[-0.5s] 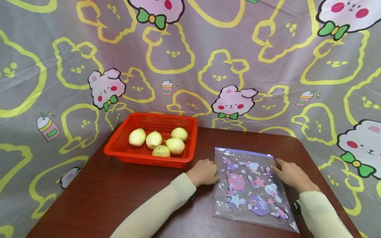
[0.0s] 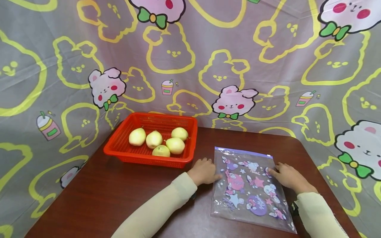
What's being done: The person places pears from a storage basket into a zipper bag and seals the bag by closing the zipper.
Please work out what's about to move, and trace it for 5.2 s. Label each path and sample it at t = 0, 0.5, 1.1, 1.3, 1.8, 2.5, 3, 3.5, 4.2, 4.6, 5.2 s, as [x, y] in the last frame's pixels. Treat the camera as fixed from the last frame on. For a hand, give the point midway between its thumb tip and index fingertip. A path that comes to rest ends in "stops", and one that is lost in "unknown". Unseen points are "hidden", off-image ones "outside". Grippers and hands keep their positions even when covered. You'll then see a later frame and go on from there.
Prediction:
clear cartoon-printed zipper bag: [250, 188] [249, 187] [248, 184] [248, 181] [248, 169] [248, 156] [256, 144] [263, 132] [244, 138] [233, 138] [228, 139]
left hand: [217, 174] [218, 175] [221, 174] [223, 166] [222, 153] [219, 141] [220, 132] [221, 126] [227, 121] [228, 118] [222, 120]
right hand: [273, 169] [270, 170] [268, 169] [269, 165] [278, 152] [290, 139] [304, 126] [306, 123] [268, 136] [254, 141] [240, 145]

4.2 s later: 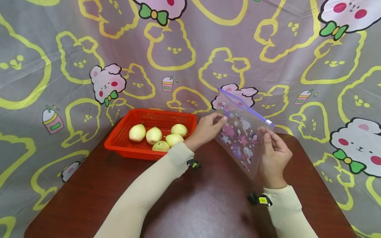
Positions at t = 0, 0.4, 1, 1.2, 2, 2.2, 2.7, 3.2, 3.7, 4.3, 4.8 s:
clear cartoon-printed zipper bag: [243, 134] [232, 133] [228, 135] [225, 136] [223, 147] [223, 147] [224, 145] [228, 142] [228, 145] stops
left hand: [226, 118] [228, 115] [222, 117] [222, 115] [228, 122] [228, 124] [224, 122] [208, 118] [202, 122] [200, 123] [203, 121]
right hand: [266, 132] [252, 137] [239, 141] [240, 136] [241, 121] [242, 121] [248, 122] [255, 120] [261, 124] [264, 127] [261, 132]

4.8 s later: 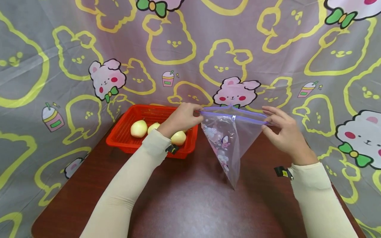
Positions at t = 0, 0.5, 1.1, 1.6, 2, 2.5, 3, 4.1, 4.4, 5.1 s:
clear cartoon-printed zipper bag: [231, 141] [231, 140] [229, 135] [227, 135] [222, 133] [223, 135] stops
left hand: [204, 116] [213, 117] [214, 109] [211, 107] [205, 105] [203, 106] [203, 107] [200, 106] [197, 105] [181, 116]
right hand: [263, 127] [259, 125] [256, 113] [253, 113] [249, 113] [252, 114] [249, 114] stops

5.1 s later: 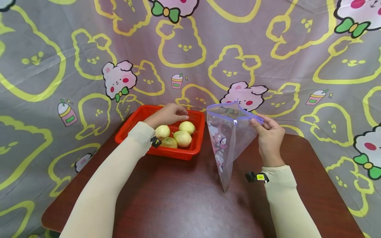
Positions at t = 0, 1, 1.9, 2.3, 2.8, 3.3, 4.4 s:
pale yellow pear: [169, 143] [169, 143] [169, 143] [170, 142] [170, 139] [171, 130] [185, 108]
left hand: [188, 118] [174, 140] [172, 143] [173, 144] [173, 138] [174, 128] [188, 105]
right hand: [254, 117] [253, 117] [251, 117] [251, 117] [251, 117] [249, 117] [246, 116]

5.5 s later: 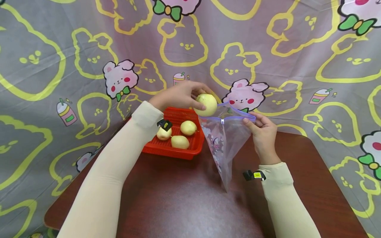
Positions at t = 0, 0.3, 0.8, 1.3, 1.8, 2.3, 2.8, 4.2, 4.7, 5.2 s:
clear cartoon-printed zipper bag: [224, 140] [224, 140] [226, 144] [229, 145] [229, 145] [229, 147] [230, 151] [230, 151] [232, 152] [227, 146]
pale yellow pear: [205, 105] [206, 110] [208, 119] [212, 123] [213, 131] [220, 146] [225, 155] hidden hidden [220, 160]
left hand: [208, 102] [210, 109] [212, 119] [216, 123] [218, 128] [224, 145] [227, 154] unknown
right hand: [247, 116] [245, 116] [244, 117] [242, 118] [241, 120] [241, 120] [244, 122] [247, 122] [250, 123] [252, 121]

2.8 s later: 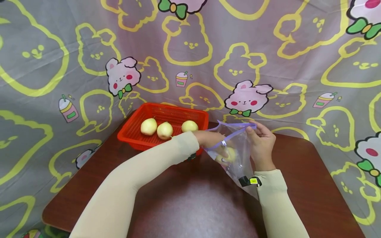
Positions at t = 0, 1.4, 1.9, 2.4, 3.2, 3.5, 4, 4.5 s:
clear cartoon-printed zipper bag: [233, 152] [233, 152] [234, 154] [230, 147] [227, 144] stops

